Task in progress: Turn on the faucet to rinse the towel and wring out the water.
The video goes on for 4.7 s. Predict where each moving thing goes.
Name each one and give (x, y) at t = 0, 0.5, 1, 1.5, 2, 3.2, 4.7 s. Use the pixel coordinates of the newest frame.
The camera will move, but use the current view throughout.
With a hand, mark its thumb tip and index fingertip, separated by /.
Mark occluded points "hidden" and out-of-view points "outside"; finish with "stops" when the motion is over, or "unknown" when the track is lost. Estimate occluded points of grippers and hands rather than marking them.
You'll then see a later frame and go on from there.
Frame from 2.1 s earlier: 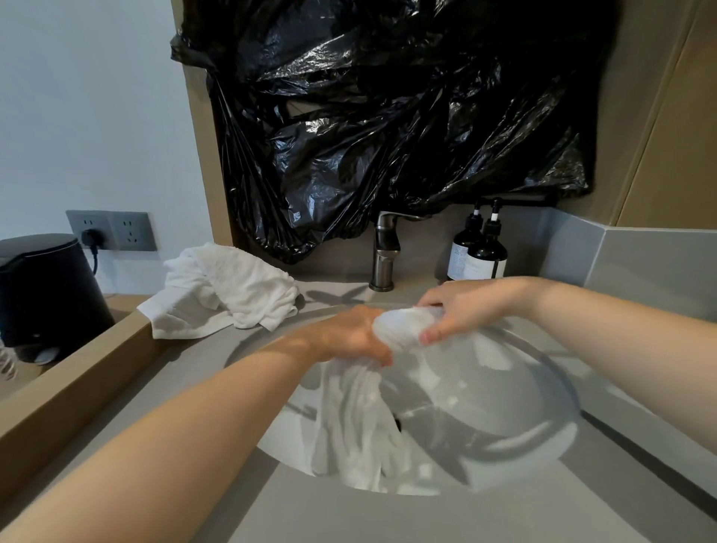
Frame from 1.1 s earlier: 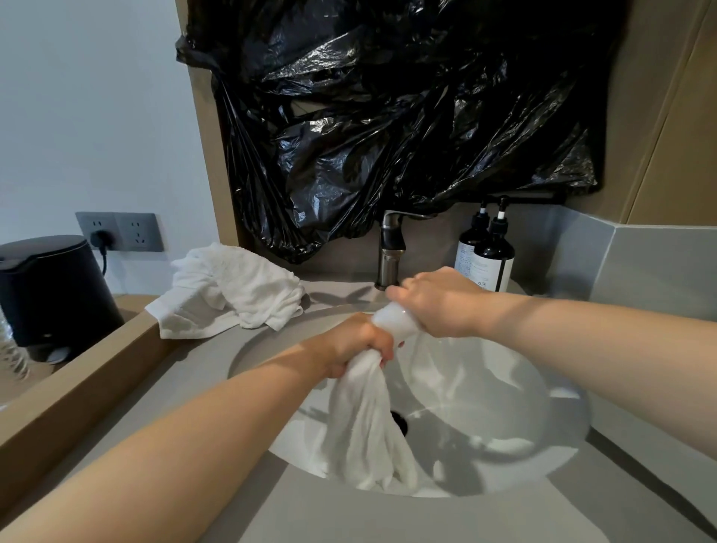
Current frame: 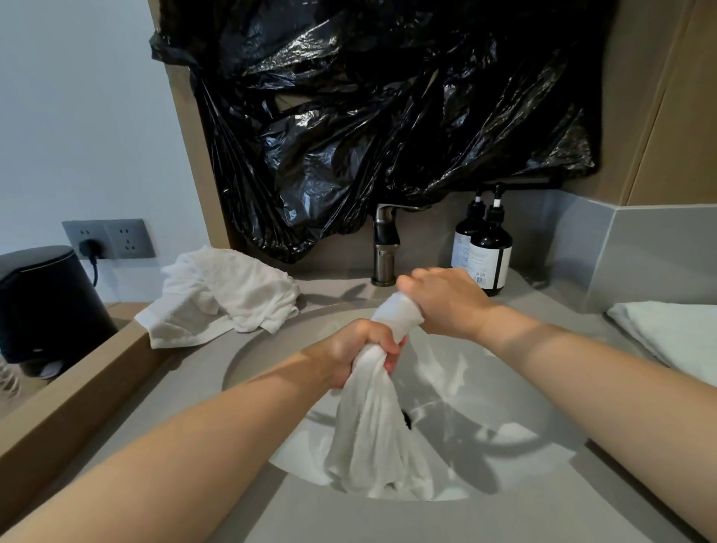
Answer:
white towel: (373, 397) (384, 395) (410, 278) (378, 306) (380, 337) (382, 311) (385, 306)
left hand: (398, 360)/(403, 349) (414, 350)/(415, 343) (412, 228)/(418, 206) (368, 246)/(364, 248) (362, 294)/(356, 298) (357, 263)/(356, 258) (381, 280)/(379, 287)
right hand: (415, 302)/(402, 286) (416, 308)/(406, 260) (405, 277)/(371, 319) (376, 345)/(369, 321) (386, 349)/(398, 327) (421, 277)/(371, 327) (385, 337)/(398, 304)

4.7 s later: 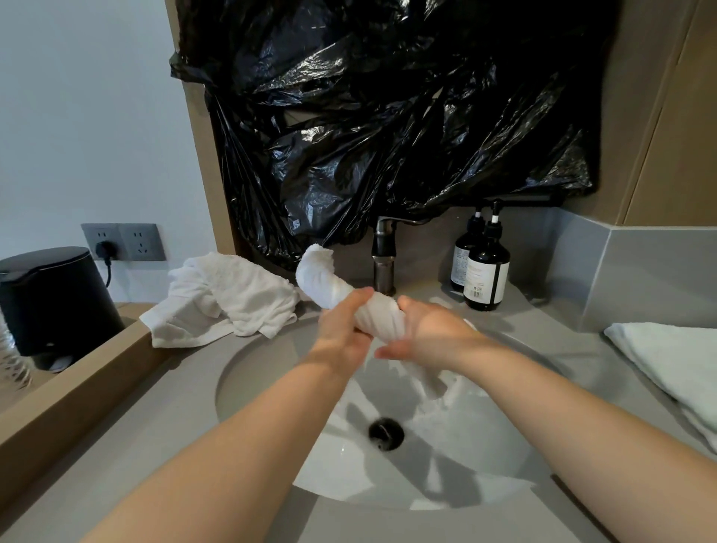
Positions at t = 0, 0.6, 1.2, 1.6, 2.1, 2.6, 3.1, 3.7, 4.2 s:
white towel: (379, 317) (380, 291) (353, 316) (357, 333) (362, 338) (349, 325) (346, 291) (315, 282) (315, 298)
left hand: (376, 290)/(375, 298) (362, 257)/(359, 236) (359, 287)/(348, 288) (368, 318)/(354, 315) (361, 320)/(339, 316) (357, 314)/(355, 309) (357, 280)/(360, 273) (359, 288)/(358, 291) (366, 323)/(358, 319)
right hand: (377, 347)/(392, 315) (404, 305)/(372, 322) (373, 364)/(371, 335) (395, 365)/(388, 342) (396, 367)/(389, 341) (374, 334)/(382, 322) (396, 306)/(360, 365) (350, 381)/(355, 355) (372, 376)/(380, 342)

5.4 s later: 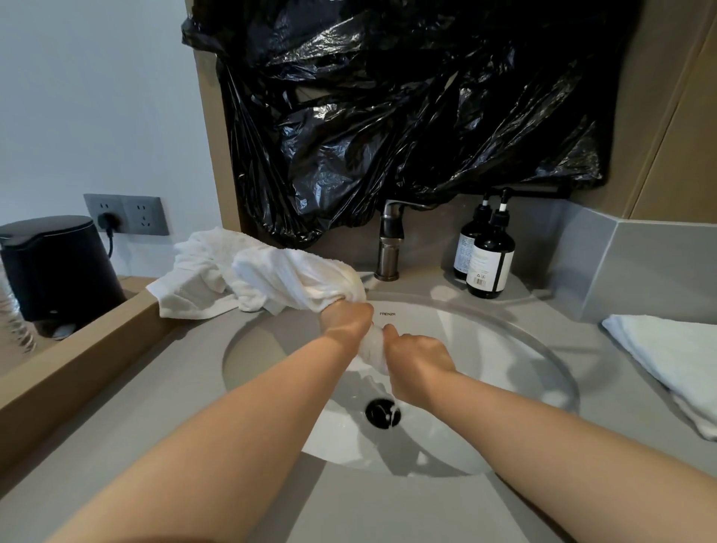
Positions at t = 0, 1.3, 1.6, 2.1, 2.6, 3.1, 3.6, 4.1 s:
white towel: (323, 284) (427, 302) (449, 295) (427, 304) (418, 280) (434, 255) (412, 311) (410, 333)
left hand: (364, 312)/(363, 312) (384, 246)/(386, 258) (389, 220)/(406, 222) (401, 180)/(429, 203) (420, 146)/(431, 169) (314, 163)/(350, 175) (293, 201)/(293, 205) (320, 263)/(304, 243)
right hand: (404, 363)/(391, 336) (427, 257)/(416, 254) (502, 251)/(466, 244) (485, 216)/(483, 228) (452, 273)/(439, 325) (565, 172)/(533, 183) (566, 181)/(555, 164) (558, 202)/(548, 194)

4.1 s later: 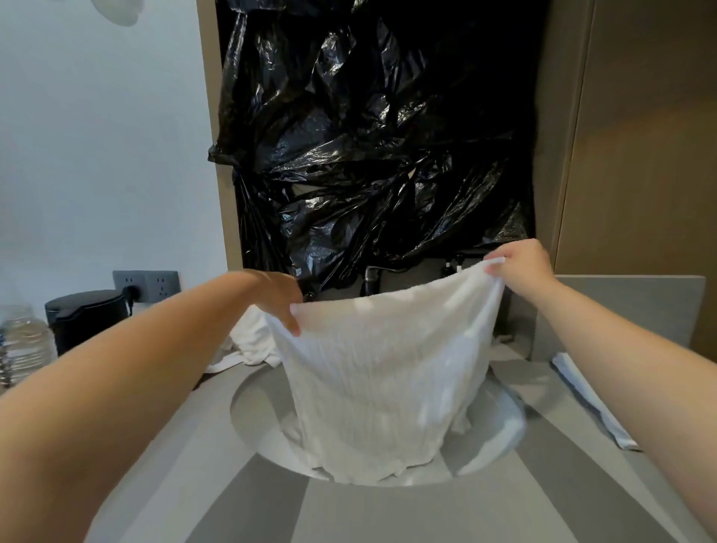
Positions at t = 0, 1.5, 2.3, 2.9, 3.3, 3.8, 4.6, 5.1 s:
white towel: (387, 375) (417, 348) (381, 351) (413, 358) (441, 297) (639, 322) outside (700, 368)
left hand: (311, 320)/(299, 304) (398, 284)/(402, 262) (375, 248)/(374, 266) (379, 285)/(382, 287) (432, 176)/(435, 199) (621, 103)/(603, 132) (664, 104)/(665, 114) (630, 262)/(636, 286)
right hand: (492, 265)/(485, 258) (433, 278)/(414, 256) (431, 308)/(414, 298) (450, 238)/(447, 243) (537, 174)/(527, 184) outside/(714, 218) outside outside

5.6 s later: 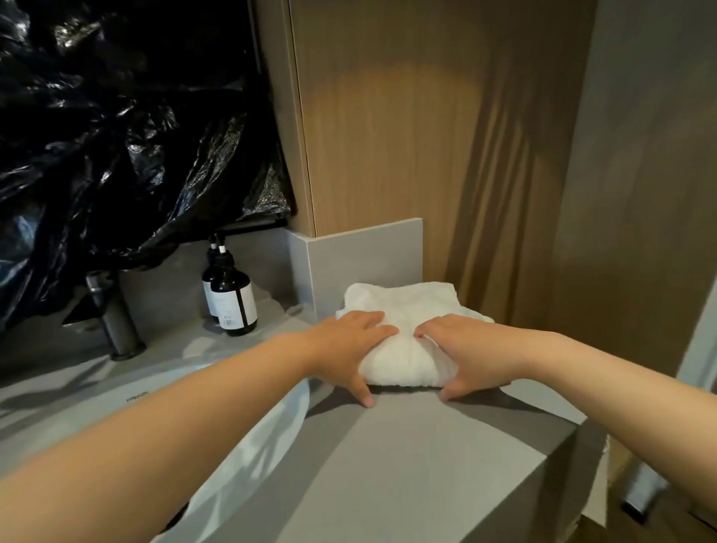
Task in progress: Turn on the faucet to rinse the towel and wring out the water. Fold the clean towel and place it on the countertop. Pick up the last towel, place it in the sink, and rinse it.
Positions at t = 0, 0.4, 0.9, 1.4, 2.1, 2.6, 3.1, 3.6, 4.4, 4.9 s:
white towel: (403, 334) (404, 263) (406, 247) (428, 321) (350, 313) stops
black round drain stopper: (171, 508) (171, 508) (171, 508) (171, 508) (171, 508) (171, 508) (155, 520) (151, 519) (147, 522) (141, 524)
left hand: (374, 398)/(393, 327) (352, 240)/(363, 228) (372, 231)/(376, 216) (405, 322)/(405, 308) (91, 417)/(95, 401) outside outside outside (19, 468)/(31, 445) (54, 464)/(67, 427)
right hand: (428, 392)/(410, 336) (446, 227)/(439, 227) (446, 214)/(442, 207) (432, 293)/(424, 296) (137, 395)/(151, 369) (164, 485)/(152, 475) (175, 503)/(166, 519) (155, 443)/(137, 453) (182, 496)/(185, 498) (155, 529)/(185, 507)

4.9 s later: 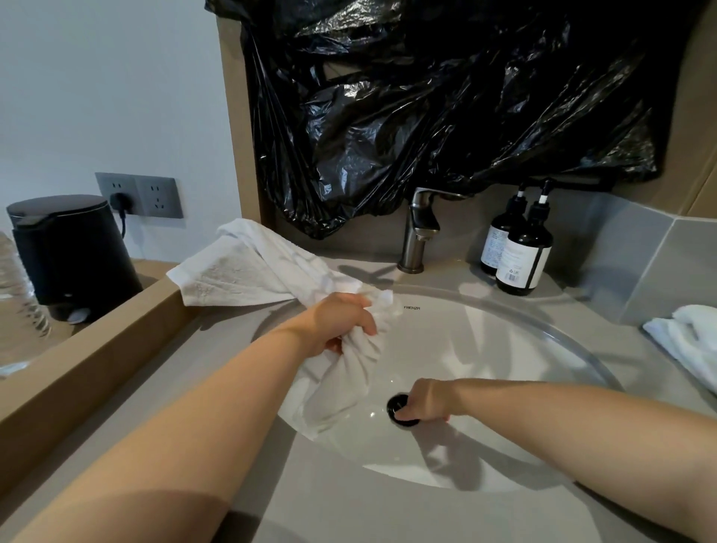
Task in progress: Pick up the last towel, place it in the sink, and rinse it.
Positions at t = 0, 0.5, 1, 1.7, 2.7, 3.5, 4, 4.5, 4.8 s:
white towel: (291, 286) (296, 284) (306, 279) (344, 282) (465, 372) (408, 408) (408, 388) (406, 403) (412, 366)
left hand: (374, 332)/(379, 308) (374, 327)/(374, 303) (380, 311)/(376, 286) (440, 323)/(442, 313) (415, 310)/(430, 303) (405, 395)/(398, 333) (373, 324)/(361, 330) (405, 370)/(386, 353) (381, 291)/(383, 318)
right hand: (396, 417)/(418, 415) (396, 401)/(412, 394) (414, 310)/(411, 317) (470, 240)/(457, 262) (464, 283)/(454, 294) (423, 420)/(421, 364) (440, 351)/(444, 337) (426, 402)/(427, 370) (440, 351)/(443, 347)

